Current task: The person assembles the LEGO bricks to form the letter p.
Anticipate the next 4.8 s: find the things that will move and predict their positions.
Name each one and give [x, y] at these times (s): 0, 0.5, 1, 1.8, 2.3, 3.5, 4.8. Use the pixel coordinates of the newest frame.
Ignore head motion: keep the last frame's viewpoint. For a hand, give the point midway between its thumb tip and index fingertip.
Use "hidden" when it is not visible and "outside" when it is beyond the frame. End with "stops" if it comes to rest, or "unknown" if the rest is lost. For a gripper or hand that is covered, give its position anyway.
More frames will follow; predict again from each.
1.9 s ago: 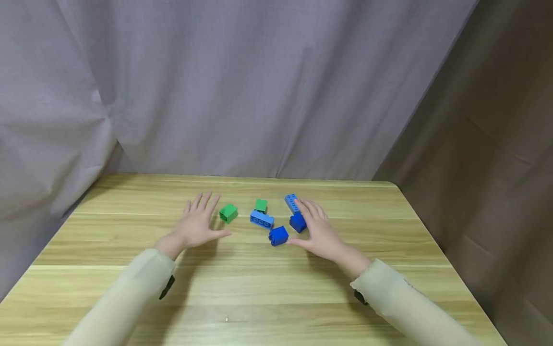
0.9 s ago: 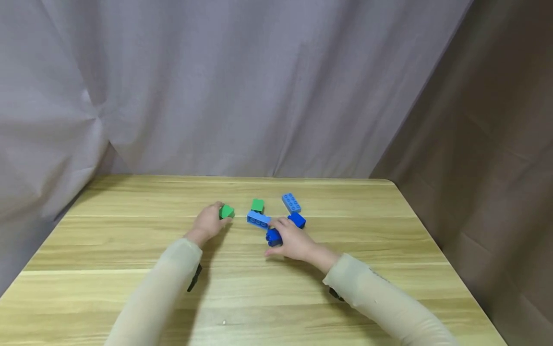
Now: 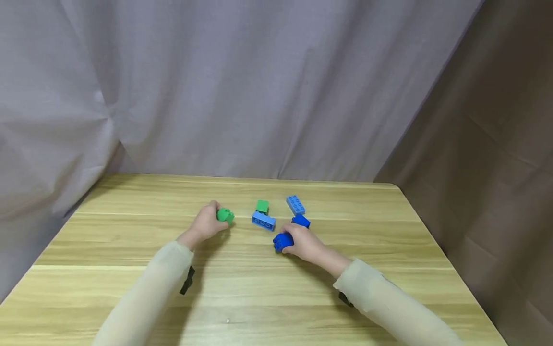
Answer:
green square brick: [225, 216] [238, 221] [253, 239] [259, 252] [259, 251] [263, 257] [264, 259]
dark blue square brick: [283, 241] [291, 245] [296, 249] [296, 249] [288, 240] [266, 243] [263, 245]
left hand: [235, 218] [247, 222] [265, 239] [269, 254] [270, 253] stops
right hand: [290, 242] [297, 246] [303, 249] [302, 250] [296, 238] [273, 241] [271, 244]

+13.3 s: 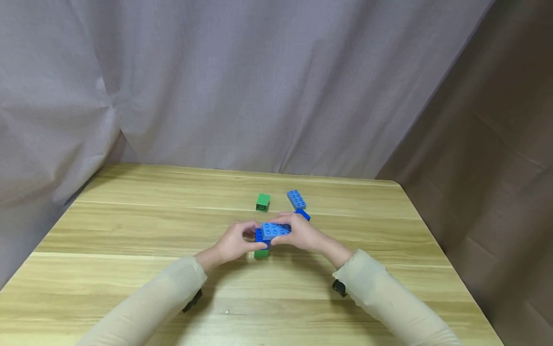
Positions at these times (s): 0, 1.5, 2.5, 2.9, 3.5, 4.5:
right hand: [276, 231] [271, 231] [265, 229] [266, 229] [278, 233] [298, 229]

